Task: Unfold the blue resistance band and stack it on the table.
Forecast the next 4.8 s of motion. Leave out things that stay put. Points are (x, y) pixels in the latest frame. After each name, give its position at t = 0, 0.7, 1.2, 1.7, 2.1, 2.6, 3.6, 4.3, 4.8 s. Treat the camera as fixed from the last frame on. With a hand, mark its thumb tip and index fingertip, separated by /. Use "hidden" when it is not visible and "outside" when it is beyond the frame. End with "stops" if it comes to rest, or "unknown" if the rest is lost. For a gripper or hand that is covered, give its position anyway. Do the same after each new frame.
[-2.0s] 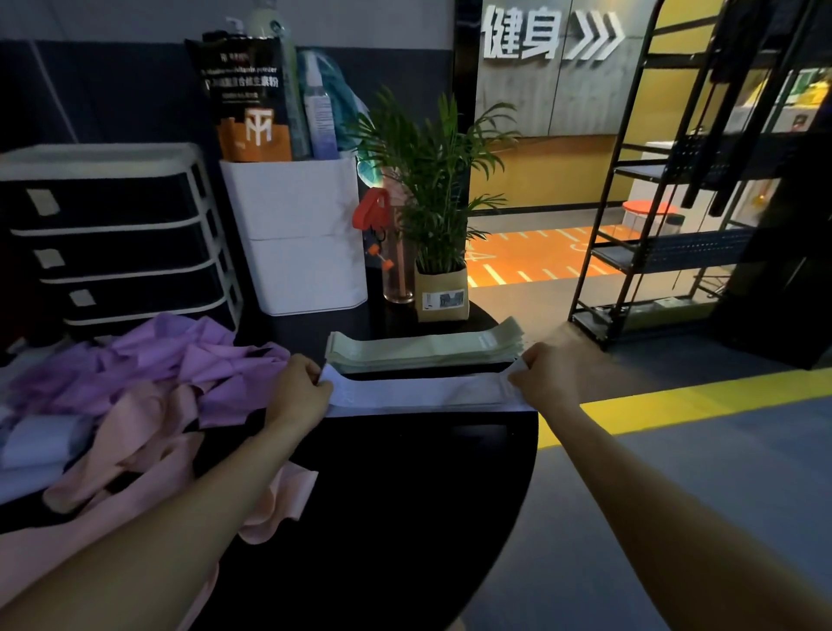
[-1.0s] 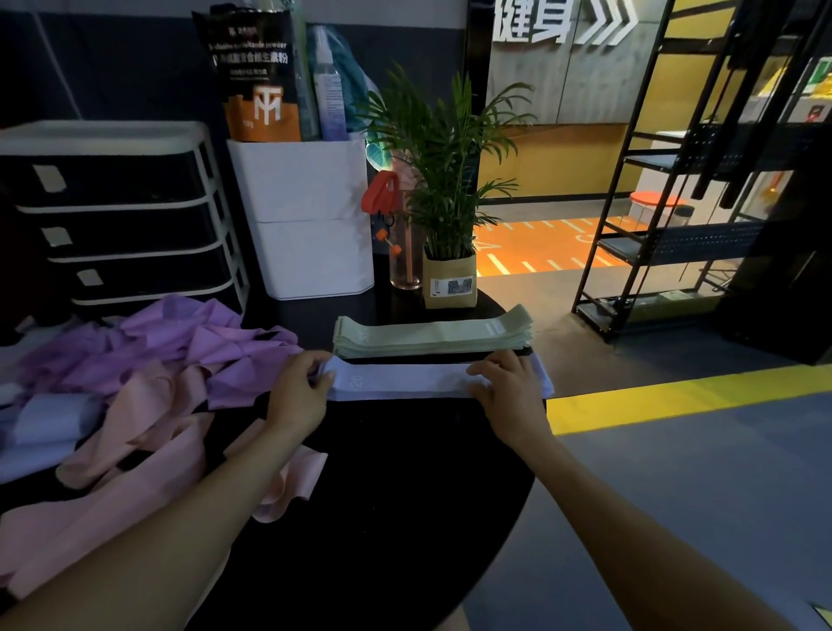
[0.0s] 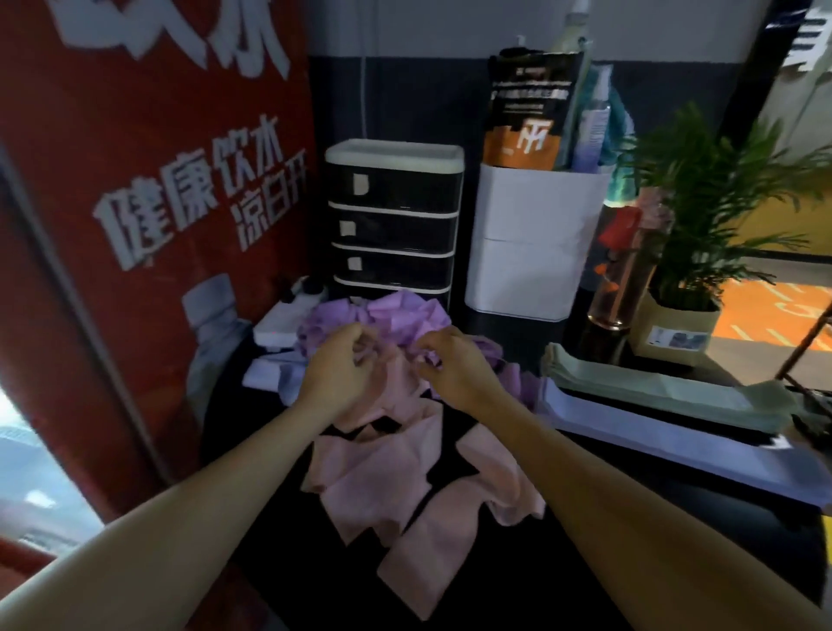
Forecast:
blue resistance band: (276, 375) (319, 380) (339, 326) (385, 298) (427, 353) (440, 313) (442, 378) (433, 335) (488, 300)
left hand: (372, 351)/(373, 338) (337, 402)/(330, 372) (326, 322)/(329, 315) (375, 233)/(387, 227) (445, 258)/(444, 286) (398, 277)/(417, 293) (413, 298)/(420, 301) (461, 258)/(485, 265) (481, 215)/(509, 215)
right hand: (419, 366)/(420, 359) (371, 377)/(369, 376) (386, 345)/(380, 344) (407, 241)/(401, 225) (457, 260)/(455, 272) (528, 260)/(528, 290) (531, 295)/(526, 286) (510, 257)/(502, 270) (538, 217)/(517, 213)

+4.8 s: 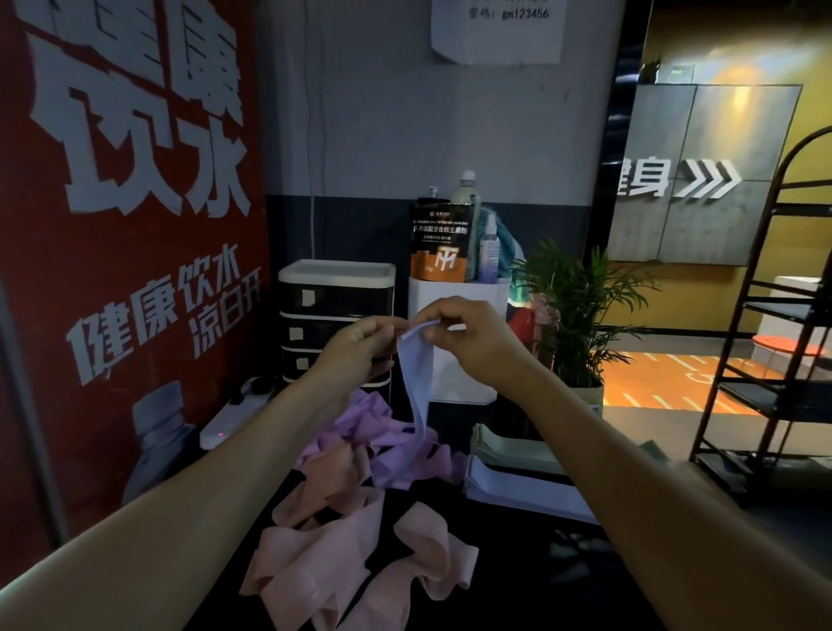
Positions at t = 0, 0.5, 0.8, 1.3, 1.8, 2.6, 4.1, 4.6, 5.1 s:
blue resistance band: (417, 390) (428, 434) (445, 436) (491, 426) (527, 462) (574, 496) (579, 500) (580, 499) (584, 505)
left hand: (391, 329)/(411, 328) (462, 336)/(463, 351) (489, 378)/(478, 375) (414, 449)/(400, 450) (428, 435)/(424, 426) (480, 462)/(470, 451) (462, 493)/(468, 459) (466, 490)/(468, 457) (441, 465)/(449, 449)
right hand: (427, 331)/(412, 329) (488, 322)/(483, 339) (517, 332)/(504, 335) (599, 384)/(601, 401) (645, 451)/(640, 470) (689, 502)/(697, 523) (507, 505)/(508, 469) (503, 504)/(504, 471) (465, 509)/(465, 481)

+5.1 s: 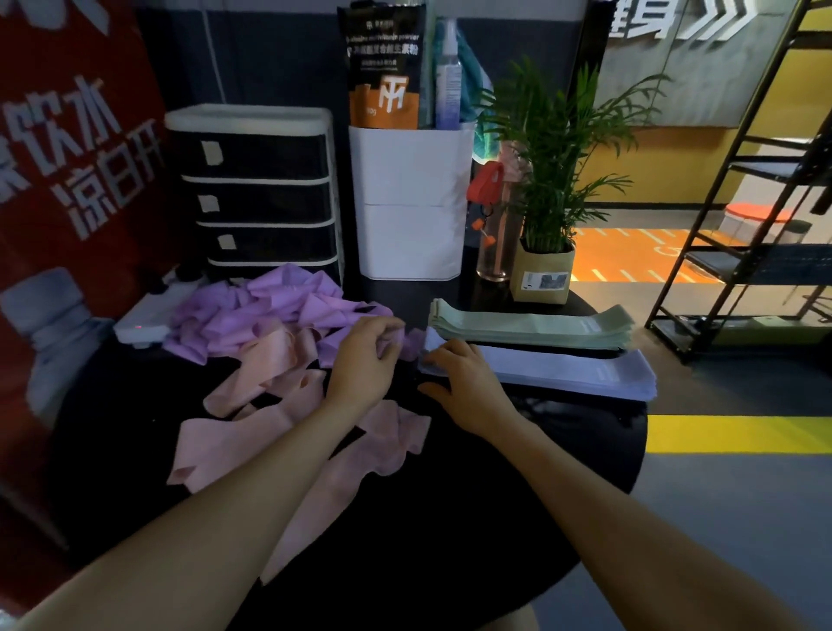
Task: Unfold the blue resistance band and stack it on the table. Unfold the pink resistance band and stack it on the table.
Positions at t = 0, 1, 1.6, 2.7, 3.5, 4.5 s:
pink resistance band: (354, 466) (339, 478) (291, 451) (293, 401) (290, 418) (351, 386)
bunch of pink resistance bands: (254, 410) (248, 415) (234, 365) (114, 483) stops
left hand: (394, 341)/(402, 324) (268, 446)/(262, 425) (236, 346)/(230, 316) (288, 268)/(298, 264) (289, 254)/(295, 250) (286, 311)/(294, 316)
right hand: (420, 382)/(421, 355) (353, 405)/(355, 407) (330, 324)/(323, 329) (313, 310)/(312, 287) (281, 331)/(288, 304) (417, 258)/(414, 292)

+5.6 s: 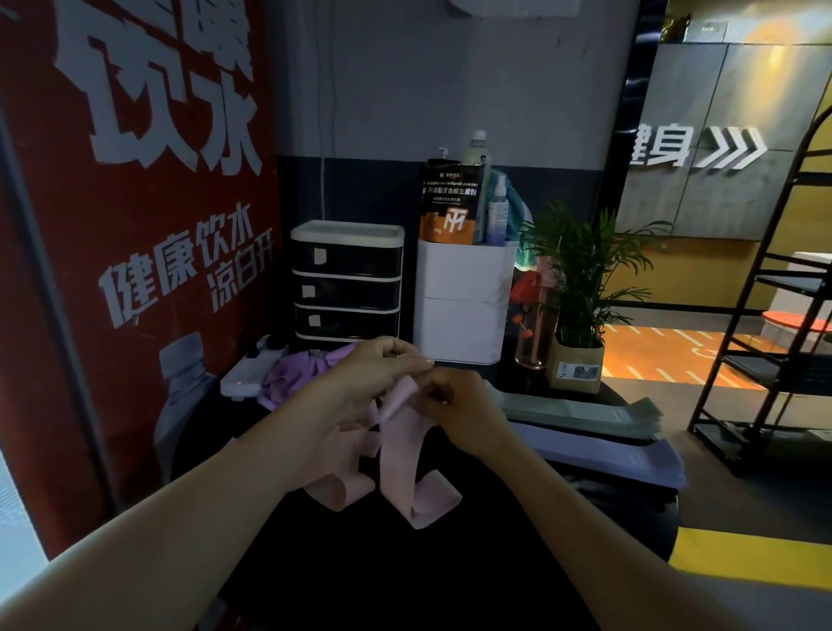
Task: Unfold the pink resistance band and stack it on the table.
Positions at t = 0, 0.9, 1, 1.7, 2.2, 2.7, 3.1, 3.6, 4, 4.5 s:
pink resistance band: (408, 455) (441, 442) (441, 439) (438, 413) (446, 376) (431, 409) (431, 398) (436, 399) (479, 422) (528, 482)
left hand: (430, 362)/(426, 356) (420, 355)/(426, 343) (420, 348)/(427, 338) (420, 315)/(429, 305) (417, 269)/(429, 270) (424, 274)/(437, 292) (432, 286)/(451, 297) (461, 362)/(464, 349) (420, 462)/(408, 457) (436, 440)/(437, 440)
right hand: (413, 398)/(411, 400) (449, 364)/(446, 365) (446, 366)/(446, 363) (453, 304)/(449, 337) (454, 272)/(443, 274) (441, 305)/(445, 273) (455, 279)/(453, 287) (471, 288)/(469, 292) (575, 356)/(573, 362) (637, 476)/(635, 495)

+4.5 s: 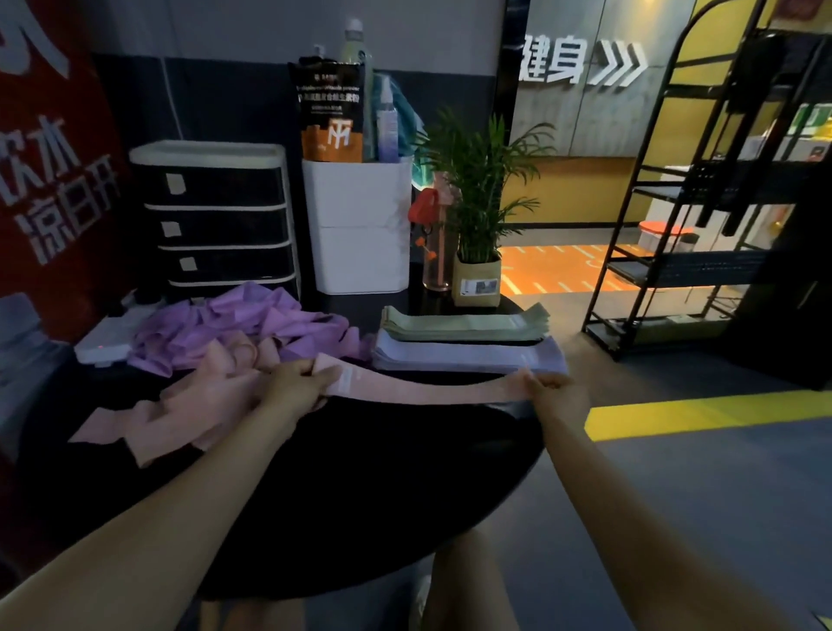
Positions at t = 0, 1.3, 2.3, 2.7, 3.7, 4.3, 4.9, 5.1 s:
pink resistance band: (426, 392) (434, 406) (406, 401) stops
pink resistance band: hidden hidden hidden hidden (198, 301) (223, 328) (258, 426) (230, 413)
bunch of pink resistance bands: (189, 403) (189, 403) (189, 403) (168, 413) (164, 418) (147, 399) (146, 442) (141, 449)
left hand: (336, 368)/(338, 369) (352, 417)/(357, 408) (209, 445)/(221, 423) (196, 412)/(204, 380) (207, 339)/(205, 325) (72, 351)/(92, 348) (144, 410)/(146, 398) (130, 434)/(134, 419)
right hand: (524, 369)/(523, 386) (486, 406)/(484, 411) (250, 444)/(262, 407) (222, 374)/(227, 391) (196, 202)/(163, 207) (334, 250)/(311, 248) (219, 398)/(217, 400) (196, 427)/(208, 392)

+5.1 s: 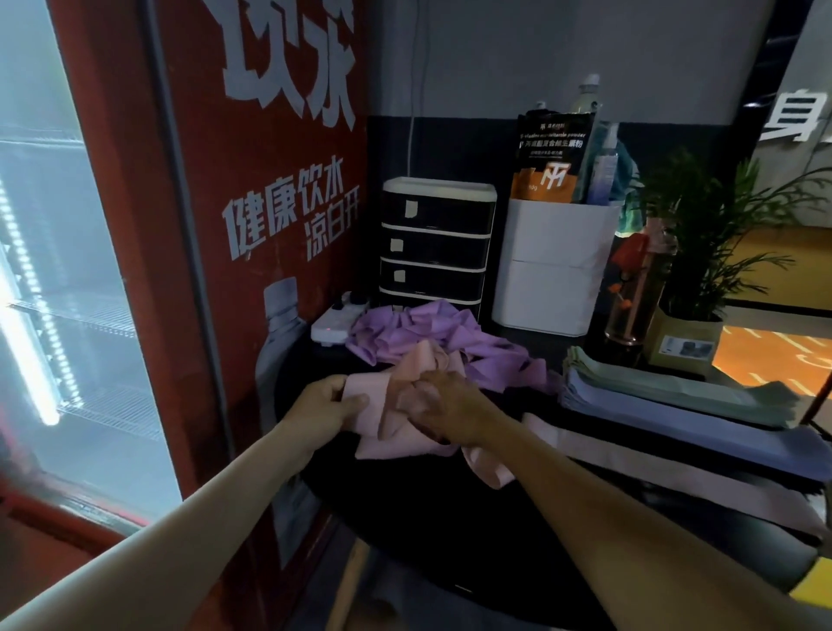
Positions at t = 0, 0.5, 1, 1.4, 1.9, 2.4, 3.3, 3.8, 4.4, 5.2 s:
pink resistance band: (435, 410) (485, 317) (503, 351) (508, 352) (479, 356) (521, 380) (528, 393) (536, 436) (549, 403) (559, 397)
bunch of pink resistance bands: (390, 414) (384, 395) (404, 399) (414, 431) stops
left hand: (364, 402)/(371, 390) (350, 354)/(352, 367) (407, 332)/(389, 336) (483, 321)/(481, 307) (462, 297)/(462, 292) (473, 282)/(469, 274) (504, 285)/(509, 273) (513, 384)/(538, 326) (536, 302)/(532, 295) (550, 333)/(548, 326)
right hand: (411, 413)/(418, 386) (503, 272)/(494, 281) (522, 294)/(512, 293) (527, 289)/(518, 300) (537, 322)/(524, 319) (545, 331)/(566, 336) (535, 355)/(572, 377) (576, 298)/(548, 288) (586, 272)/(567, 269) (589, 256)/(579, 292)

